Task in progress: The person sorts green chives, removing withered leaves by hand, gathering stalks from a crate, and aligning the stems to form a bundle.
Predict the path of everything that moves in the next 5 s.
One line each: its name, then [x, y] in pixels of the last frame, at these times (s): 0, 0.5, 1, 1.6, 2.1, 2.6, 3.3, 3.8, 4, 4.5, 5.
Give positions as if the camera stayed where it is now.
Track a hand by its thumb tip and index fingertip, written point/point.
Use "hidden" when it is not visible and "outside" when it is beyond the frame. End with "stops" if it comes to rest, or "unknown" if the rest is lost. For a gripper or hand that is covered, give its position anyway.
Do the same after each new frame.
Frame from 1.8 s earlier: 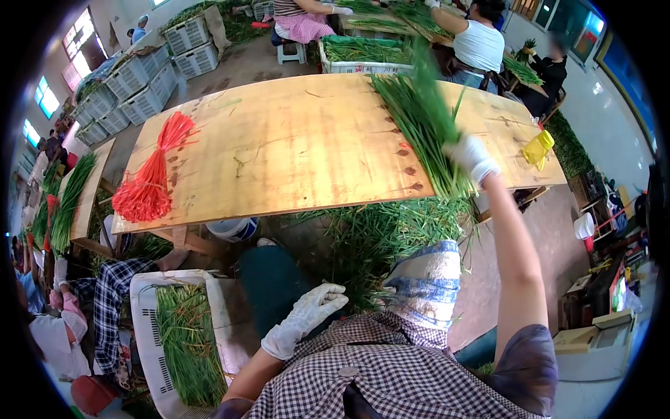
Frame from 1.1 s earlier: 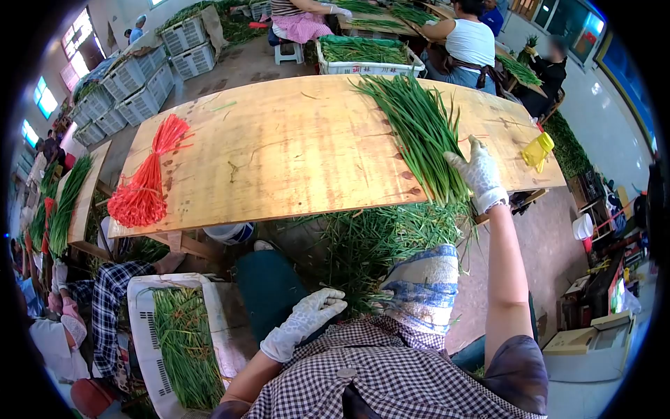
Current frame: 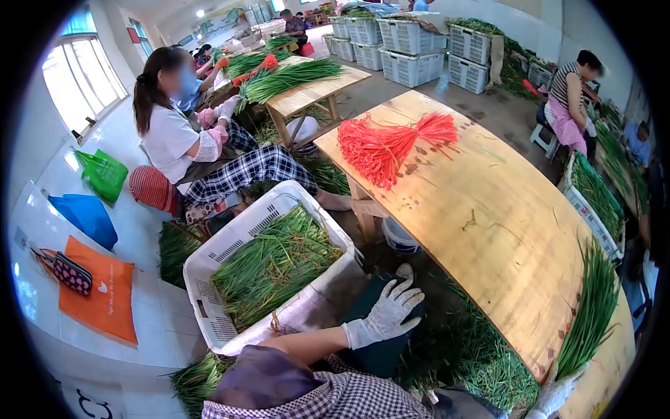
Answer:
left hand: [417, 318]/[422, 296] [419, 304]/[424, 283] [418, 305]/[422, 285] [416, 306]/[421, 286] [439, 325]/[448, 316] [563, 330]/[563, 324] [511, 369]/[535, 345] [314, 318]/[315, 299] [280, 323]/[279, 307] [223, 313]/[223, 308] [221, 300]/[219, 293]
right hand: [561, 365]/[590, 361] [558, 355]/[591, 359] [555, 355]/[588, 361] [556, 356]/[589, 360] [557, 368]/[583, 366] [561, 366]/[589, 367] [559, 364]/[587, 365] [449, 285]/[470, 251] [439, 258]/[446, 223] stops

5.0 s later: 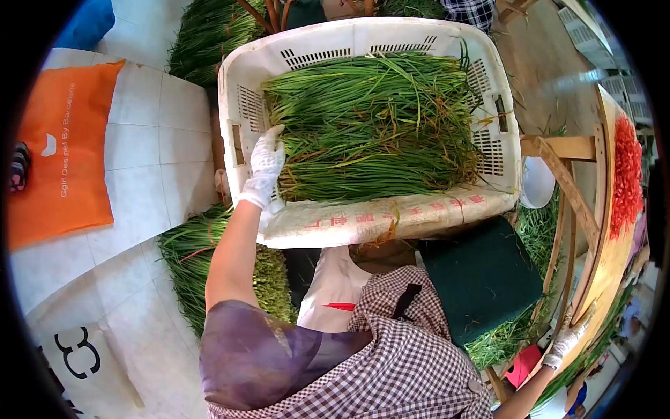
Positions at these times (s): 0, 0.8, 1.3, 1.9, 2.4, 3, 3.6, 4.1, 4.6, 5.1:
bunch of green chives with withered leaves: hidden hidden hidden [358, 184] [372, 187] [371, 183] [369, 169] [358, 173] [399, 164] hidden
left hand: [276, 141]/[276, 127] [296, 174]/[294, 147] [288, 178]/[284, 141] [294, 194]/[292, 168] [307, 211]/[299, 191] [299, 199]/[298, 175] [340, 204]/[328, 193] [333, 209]/[327, 189] [338, 206]/[341, 187] [349, 199]/[347, 171]

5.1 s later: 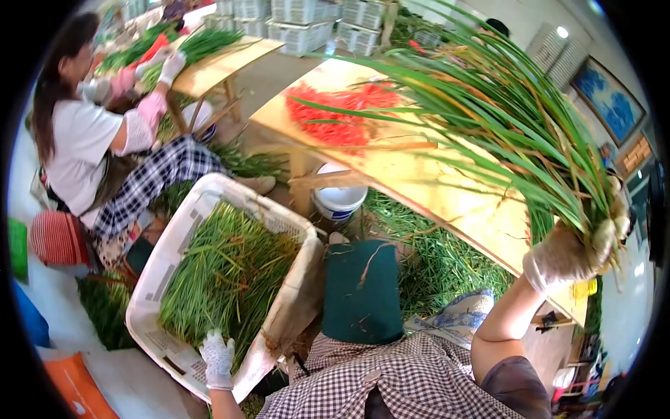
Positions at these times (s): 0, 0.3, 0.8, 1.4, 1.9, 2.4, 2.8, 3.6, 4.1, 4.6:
bunch of green chives with withered leaves: [508, 120] [478, 193] [502, 211] [528, 253] [565, 141] [575, 151] [535, 240] [480, 264] [492, 260] [507, 274]
left hand: [232, 343]/[218, 332] [354, 265]/[353, 237] [478, 271]/[490, 249] [543, 200]/[535, 188] [573, 156]/[570, 135] [605, 130]/[598, 112] [543, 220]/[544, 208] [468, 196]/[466, 226] [487, 211]/[476, 243] [515, 236]/[499, 260]
right hand: [613, 232]/[622, 214] [505, 250]/[499, 234] [542, 265]/[538, 256] [513, 324]/[534, 309] [547, 182]/[567, 148] [558, 167]/[557, 156] [526, 282]/[543, 249] [494, 299]/[489, 296] [500, 296]/[496, 288] [515, 283]/[509, 279]

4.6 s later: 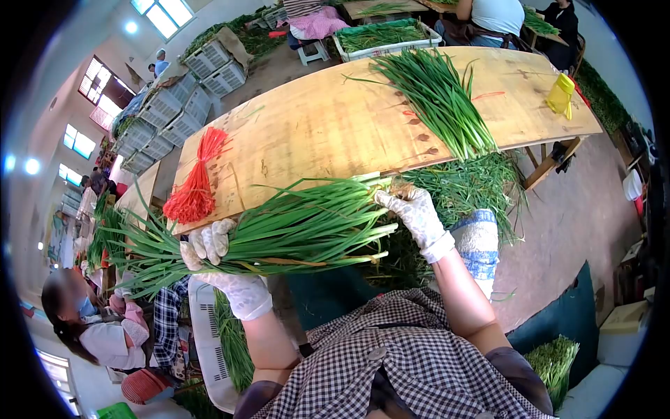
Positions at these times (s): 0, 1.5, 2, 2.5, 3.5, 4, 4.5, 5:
bunch of green chives with withered leaves: [281, 233] [277, 253] [271, 270] [268, 271] [267, 242] [265, 249] [265, 246] [269, 237]
left hand: [182, 242]/[202, 259] [191, 260]/[208, 273] [220, 276]/[215, 264] [188, 289]/[196, 291] [170, 242]/[185, 256] [171, 240]/[187, 253] [171, 232]/[184, 249] [178, 230]/[188, 244]
right hand: [380, 197]/[380, 195] [377, 225]/[371, 217] [383, 215]/[379, 204] [421, 203]/[424, 201] [376, 212]/[373, 203] [355, 231]/[355, 222] [358, 209]/[344, 202] [365, 221]/[352, 213]

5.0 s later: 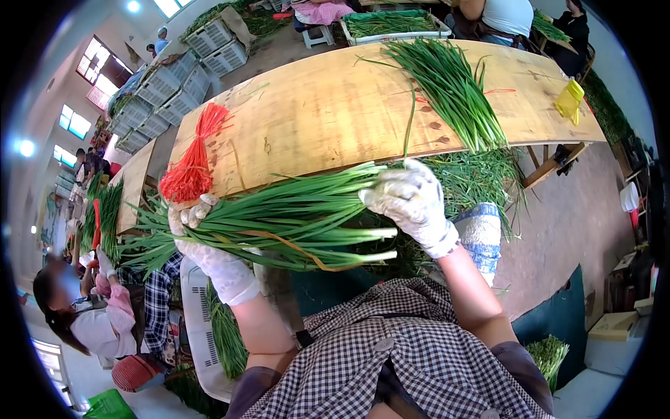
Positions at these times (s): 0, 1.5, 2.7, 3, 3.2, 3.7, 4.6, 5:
bunch of green chives with withered leaves: [274, 218] [257, 174] [264, 120] [255, 111] [243, 97] [250, 76] [266, 94] [278, 97]
left hand: [175, 207]/[186, 223] [147, 174]/[164, 184] [162, 142]/[174, 134] [148, 129]/[158, 126] [129, 129]/[139, 126] [123, 107]/[131, 99] [136, 112]/[144, 111] [152, 119]/[157, 124]
right hand: [379, 205]/[369, 195] [390, 185]/[381, 156] [328, 213]/[341, 159] [349, 194]/[338, 191] [407, 228]/[412, 218] [322, 187]/[317, 153] [330, 243]/[327, 215] [366, 211]/[350, 202]

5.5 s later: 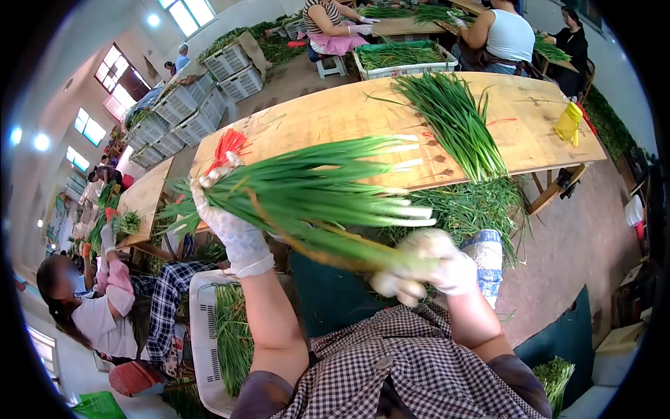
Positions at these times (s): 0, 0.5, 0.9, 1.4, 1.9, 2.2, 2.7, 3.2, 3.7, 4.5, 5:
bunch of green chives with withered leaves: [298, 191] [288, 207] [299, 210] [300, 214] [289, 219] [301, 218] [304, 220] [290, 215] stops
left hand: [197, 180]/[209, 189] [193, 202]/[204, 213] [209, 199]/[221, 211] [210, 202]/[220, 210] [200, 205]/[209, 205] [210, 201]/[217, 201] [216, 197]/[228, 205] [201, 201]/[212, 211] [209, 200]/[219, 212] [204, 206]/[214, 213] [196, 201]/[207, 216]
right hand: [397, 259]/[390, 252] [410, 221]/[401, 212] [387, 209]/[381, 211] [381, 216]/[379, 202] [438, 210]/[439, 211] [392, 220]/[385, 213] [368, 227]/[369, 214] [411, 203]/[409, 195] [374, 222]/[371, 220] [385, 212]/[381, 212] [412, 203]/[405, 198]

